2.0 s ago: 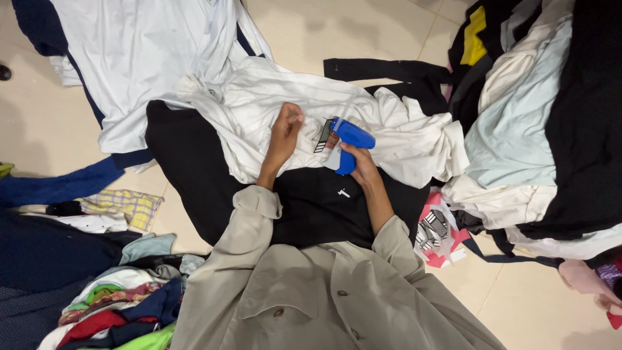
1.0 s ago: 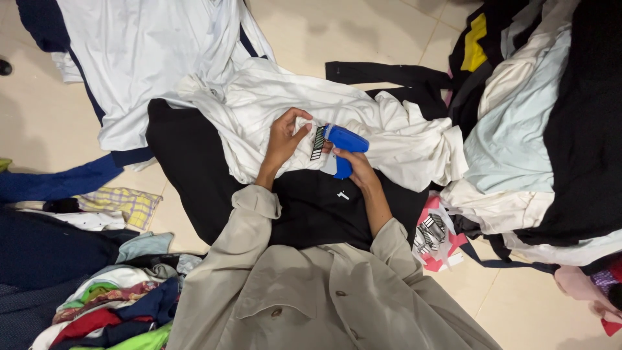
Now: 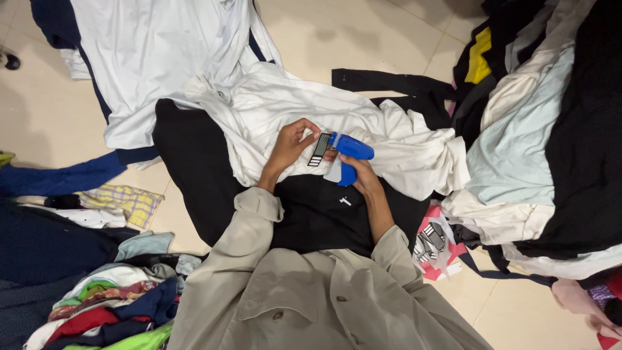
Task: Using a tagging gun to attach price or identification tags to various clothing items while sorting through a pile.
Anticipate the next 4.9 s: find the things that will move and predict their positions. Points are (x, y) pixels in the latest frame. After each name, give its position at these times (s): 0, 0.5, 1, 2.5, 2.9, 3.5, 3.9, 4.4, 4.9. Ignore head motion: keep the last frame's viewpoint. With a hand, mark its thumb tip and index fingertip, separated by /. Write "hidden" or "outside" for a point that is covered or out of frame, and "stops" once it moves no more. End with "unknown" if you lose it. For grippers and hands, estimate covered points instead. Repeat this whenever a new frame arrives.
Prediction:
black-and-white striped tag: (319, 150) (319, 151) (318, 156) hidden hidden (317, 151) (315, 146) (313, 147) (303, 157)
right hand: (342, 155)/(341, 151) (335, 148)/(331, 148) (333, 151)/(334, 150) (326, 150)/(329, 149) (332, 149)/(333, 169) (328, 151)/(329, 147) (335, 151)/(335, 147) (338, 149)/(336, 147) (339, 147)/(334, 150)

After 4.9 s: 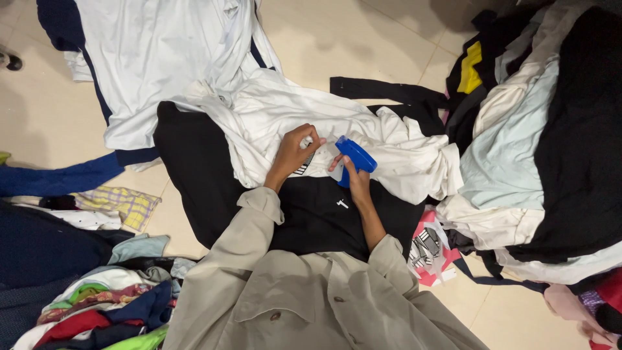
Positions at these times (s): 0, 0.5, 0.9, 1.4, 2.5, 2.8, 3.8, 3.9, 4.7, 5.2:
blue tagging gun: (353, 158) (361, 164) (323, 202) (319, 214) stops
white long-sleeved shirt: (330, 124) (329, 126) (332, 132) (332, 132) (339, 142) (336, 140) (288, 142) (266, 136) (150, 3) (166, 2)
black-and-white striped tag: (304, 161) (299, 159) (305, 145) (303, 149) (311, 144) (311, 144) (311, 144) (311, 144) (311, 144) hidden
left hand: (324, 140)/(316, 147) (310, 124)/(302, 134) (298, 121)/(308, 111) (298, 134)/(305, 119) (273, 140)/(276, 134) (261, 114)/(269, 113) (214, 132)/(207, 122) (181, 123)/(176, 118) outside outside
right hand: (339, 154)/(333, 156) (348, 158)/(338, 161) (328, 213)/(326, 194) (328, 204)/(323, 185) (412, 132)/(410, 137) (402, 148)/(412, 133) (370, 92)/(364, 78) (350, 84)/(345, 72) outside outside

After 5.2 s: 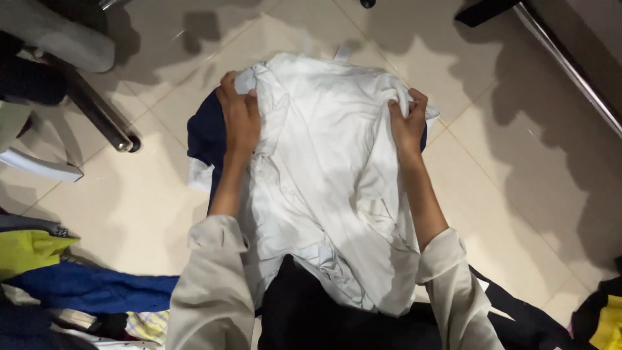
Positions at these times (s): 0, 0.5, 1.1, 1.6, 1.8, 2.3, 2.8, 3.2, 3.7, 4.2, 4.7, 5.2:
white long-sleeved shirt: (326, 165) (324, 184) (319, 195) (317, 197) (309, 202) (304, 189) (301, 179) (299, 169) (293, 171) (294, 170) (292, 163) (287, 137)
left hand: (254, 91)/(238, 74) (279, 195)/(248, 180) (295, 218)/(273, 209) (267, 233)/(271, 226) (216, 230)/(233, 217) (231, 248)/(222, 233) (245, 251)/(248, 238) (297, 240)/(301, 224) (362, 285)/(367, 284) (290, 231)/(289, 227) (337, 263)/(338, 256) outside
right hand: (393, 99)/(412, 89) (363, 199)/(389, 180) (378, 253)/(380, 260) (397, 257)/(391, 262) (427, 264)/(411, 268) (360, 287)/(364, 261) (355, 285)/(355, 265) (377, 275)/(378, 261) (419, 276)/(426, 273) (353, 293)/(360, 264) (359, 319)/(354, 301) outside

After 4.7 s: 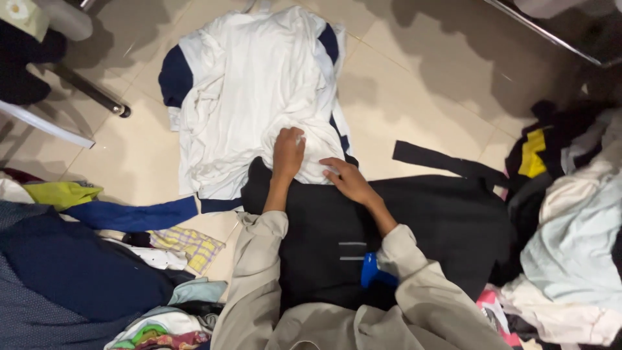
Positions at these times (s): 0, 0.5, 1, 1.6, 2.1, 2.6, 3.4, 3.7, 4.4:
white long-sleeved shirt: (262, 99) (250, 78) stops
black garment with ties: hidden outside outside outside outside outside (619, 250) outside (618, 255)
left hand: (303, 139)/(302, 135) (380, 177)/(384, 175) (495, 232)/(496, 230) (621, 265)/outside outside outside (583, 232)/(551, 205) (568, 226)/(563, 234) (570, 237)/(559, 238)
right hand: (326, 172)/(321, 163) (411, 226)/(412, 215) (553, 267)/(565, 262) outside outside outside outside outside outside

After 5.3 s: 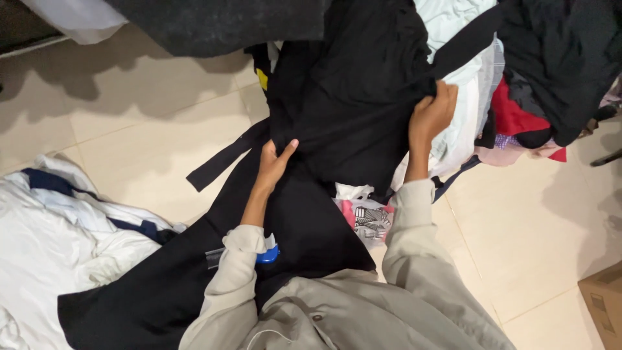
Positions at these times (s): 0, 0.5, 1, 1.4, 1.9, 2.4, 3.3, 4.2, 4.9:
blue tagging gun: (267, 252) (267, 252) (267, 252) (267, 252) (267, 252) (267, 252) (273, 253) (298, 189) (268, 169)
black garment with ties: (350, 102) (336, 115) (254, 147) (188, 172) (198, 201) (218, 216) (222, 224) (227, 233) (241, 230)
left hand: (296, 144)/(294, 136) (263, 149)/(263, 145) (165, 175)/(166, 171) (103, 230)/(104, 218) (138, 250)/(132, 249) (156, 267)/(146, 269) (178, 270)/(175, 264) (192, 299)/(190, 279) (191, 237)/(160, 243)
right hand: (431, 101)/(433, 83) (411, 95)/(400, 90) (322, 108)/(351, 88) (240, 131)/(258, 84) (243, 157)/(242, 131) (284, 160)/(278, 155) (288, 256)/(272, 240) (301, 194)/(291, 177) (275, 175)/(272, 158)

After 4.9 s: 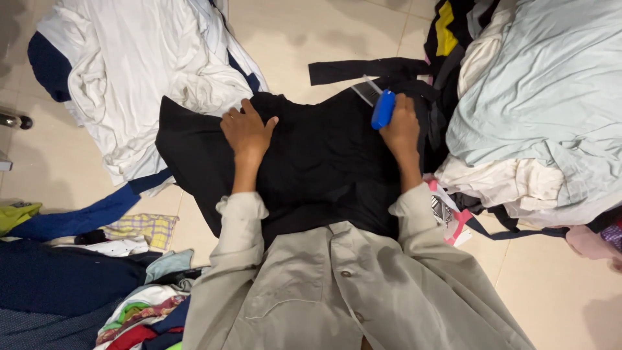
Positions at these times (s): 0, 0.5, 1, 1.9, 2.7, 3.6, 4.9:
blue tagging gun: (383, 109) (412, 112) (397, 117) (410, 115) (329, 138) (343, 125) (323, 138)
black garment with ties: (321, 146) (325, 151) (327, 154) (331, 152) (334, 160) stops
left hand: (275, 120)/(246, 106) (242, 125)/(245, 112) (275, 148)/(266, 132) (266, 136)/(260, 137) (300, 144)/(303, 149) (297, 152)/(297, 149) (298, 146)/(301, 146)
right hand: (384, 119)/(395, 101) (412, 123)/(423, 105) (405, 131)/(413, 113) (418, 131)/(427, 108) (311, 146)/(315, 129) (326, 131)/(331, 116) (304, 148)/(309, 130)

